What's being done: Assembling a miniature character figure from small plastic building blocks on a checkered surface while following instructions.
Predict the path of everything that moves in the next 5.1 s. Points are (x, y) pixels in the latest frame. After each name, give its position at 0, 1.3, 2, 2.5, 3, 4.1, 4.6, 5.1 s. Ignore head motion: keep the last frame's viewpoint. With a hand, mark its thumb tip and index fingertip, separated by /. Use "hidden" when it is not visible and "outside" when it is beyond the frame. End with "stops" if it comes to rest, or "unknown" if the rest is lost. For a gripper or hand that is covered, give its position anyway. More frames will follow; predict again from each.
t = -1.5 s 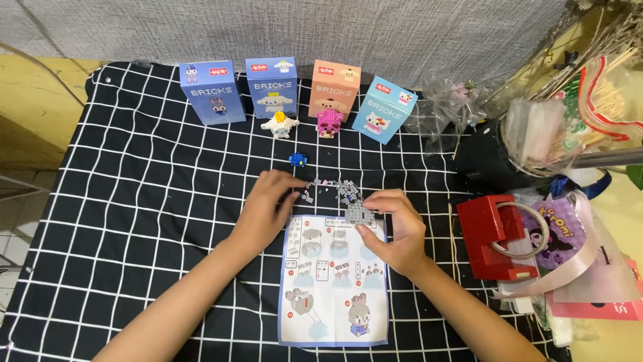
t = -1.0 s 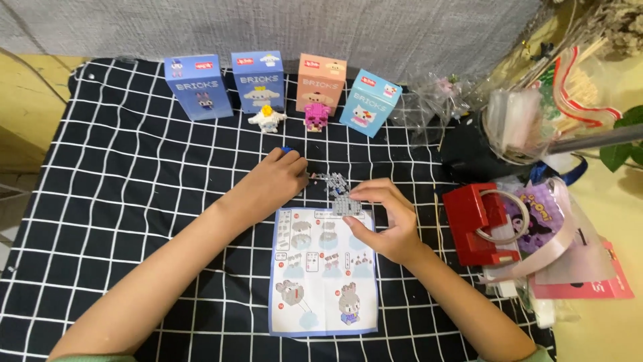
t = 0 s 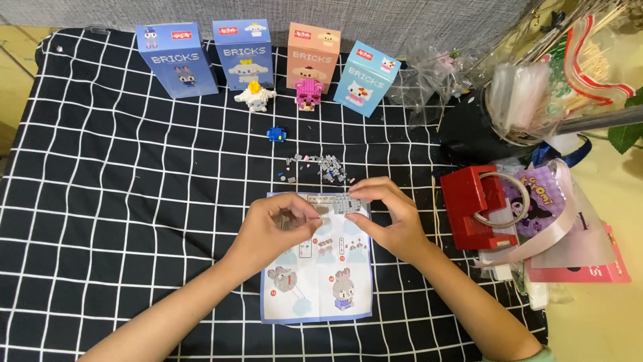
gray brick figure head: (347, 205) (366, 192) (359, 196) (335, 222) (333, 228) (331, 231) stops
tiny gray brick: (320, 219) (308, 201) (311, 202) (317, 224) hidden hidden hidden hidden
left hand: (318, 228)/(320, 219) (307, 206)/(308, 199) (310, 210)/(311, 199) (314, 226)/(320, 223) (319, 241)/(325, 239) (321, 245)/(324, 228) (322, 239)/(323, 234) (320, 242)/(308, 238)
right hand: (349, 213)/(349, 195) (368, 200)/(372, 181) (362, 207)/(367, 185) (339, 233)/(338, 210) (335, 239)/(331, 216) (336, 241)/(333, 219) (334, 242)/(332, 219) (330, 252)/(329, 229)

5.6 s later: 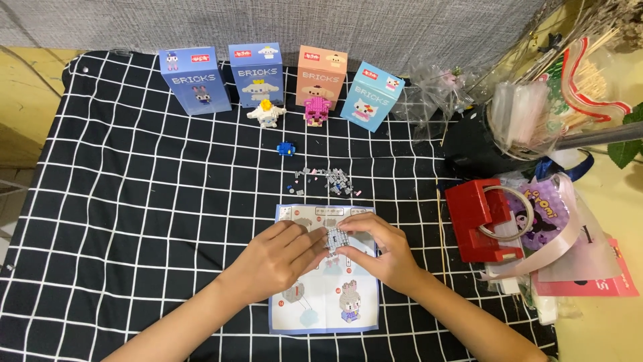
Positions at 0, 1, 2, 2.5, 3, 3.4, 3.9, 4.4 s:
gray brick figure head: (337, 239) (337, 243) (334, 245) (372, 207) (341, 250) (338, 242) (332, 236) (333, 236)
left hand: (329, 251)/(321, 239) (319, 247)/(322, 245) (324, 257)/(329, 234) (306, 232)/(303, 233) (319, 283)/(311, 271) (312, 278)/(316, 263) (310, 271)/(326, 244) (314, 270)/(320, 244)
right hand: (339, 254)/(340, 229) (343, 251)/(338, 235) (340, 261)/(338, 231) (371, 225)/(380, 201) (344, 266)/(341, 247) (350, 259)/(344, 242) (340, 249)/(342, 239) (342, 251)/(344, 237)

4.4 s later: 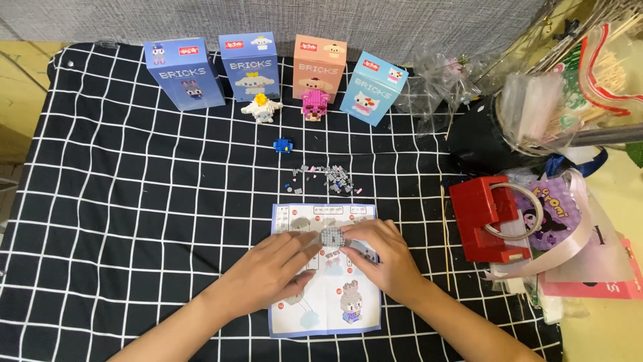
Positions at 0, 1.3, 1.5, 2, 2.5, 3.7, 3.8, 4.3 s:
gray brick figure head: (333, 237) (359, 224) (362, 219) (331, 232) stops
left hand: (313, 273)/(319, 247) (345, 247)/(351, 236) (344, 244)/(349, 229) (310, 185)/(314, 174) (327, 267)/(330, 222) (317, 265)/(325, 221) (316, 267)/(323, 222) (313, 269)/(316, 220)
right hand: (342, 252)/(344, 238) (372, 230)/(359, 220) (375, 227)/(362, 215) (340, 243)/(335, 230) (365, 230)/(368, 212) (368, 221)/(367, 211) (367, 215)/(365, 206) (353, 191)/(350, 187)

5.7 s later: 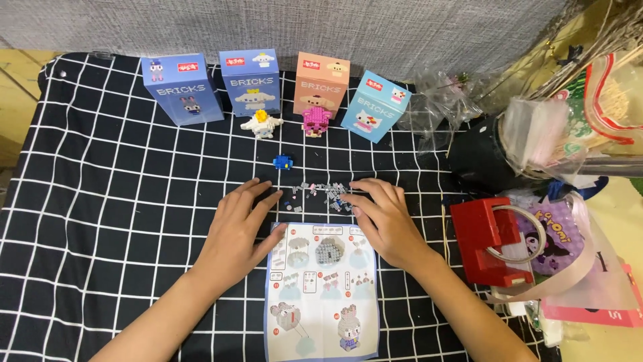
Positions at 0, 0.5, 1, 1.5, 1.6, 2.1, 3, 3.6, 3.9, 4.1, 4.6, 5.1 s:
tiny gray brick: hidden hidden hidden hidden hidden hidden (298, 188) (300, 190) (300, 189) (316, 193) (337, 217) (357, 240)
left hand: (287, 225)/(282, 197) (285, 225)/(290, 195) (297, 190)/(300, 189) (308, 186)/(305, 188) (308, 186)/(305, 189) (308, 186)/(304, 185) (299, 200)/(299, 185) (298, 194)/(297, 188) (298, 192)/(299, 189) (312, 199)/(315, 196) (359, 261)/(356, 255) (328, 303)/(318, 241)
right hand: (357, 210)/(343, 200) (372, 203)/(351, 194) (378, 198)/(357, 192) (377, 198)/(358, 193) (376, 199)/(357, 194) (375, 199)/(357, 194) (375, 198)/(357, 193) (374, 199)/(355, 194) (372, 199)/(354, 195) (371, 197)/(354, 193) (367, 200)/(350, 193) (363, 207)/(343, 194)

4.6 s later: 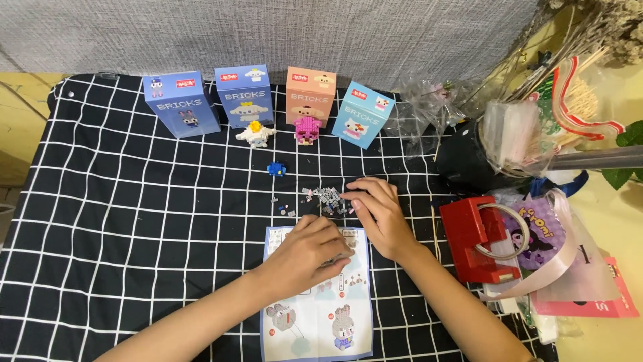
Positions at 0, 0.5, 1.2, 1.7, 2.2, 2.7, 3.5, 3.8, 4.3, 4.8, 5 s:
tiny gray brick: (329, 220) (349, 242) (349, 242) (349, 242) (349, 242) hidden hidden hidden hidden hidden hidden
tiny gray brick: hidden hidden hidden (334, 207) (337, 206) (347, 226) hidden hidden hidden hidden hidden
left hand: (349, 261)/(347, 255) (320, 302)/(310, 242) stops
right hand: (356, 202)/(341, 196) (352, 209)/(334, 197) (352, 204)/(335, 203) (336, 213)/(333, 208) (340, 209)/(337, 206) (352, 234)/(345, 231) (353, 217)/(347, 208) (352, 216)/(345, 210) (353, 211)/(341, 198) (348, 211)/(339, 201) (344, 210)/(341, 205)

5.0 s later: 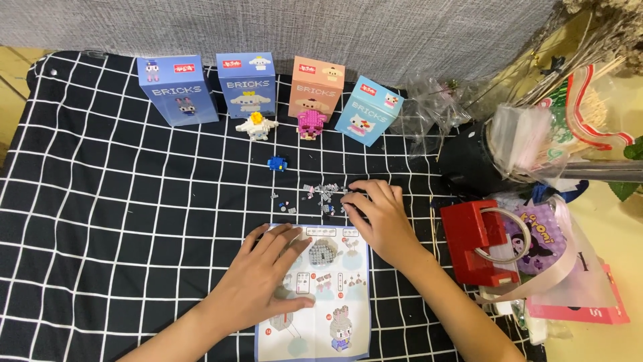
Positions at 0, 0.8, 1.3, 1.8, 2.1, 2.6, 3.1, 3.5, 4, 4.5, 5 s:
tiny gray brick: hidden hidden hidden hidden hidden (327, 189) (338, 220) (343, 237) stops
right hand: (347, 209)/(344, 204) (353, 233)/(349, 229) (340, 198)/(330, 190) (334, 194)/(327, 191) (329, 195)/(328, 192) (329, 192)/(331, 192) (341, 227)/(340, 228) (343, 241)/(340, 242) (369, 200)/(355, 199) (369, 199)/(354, 192) (362, 208)/(350, 202)

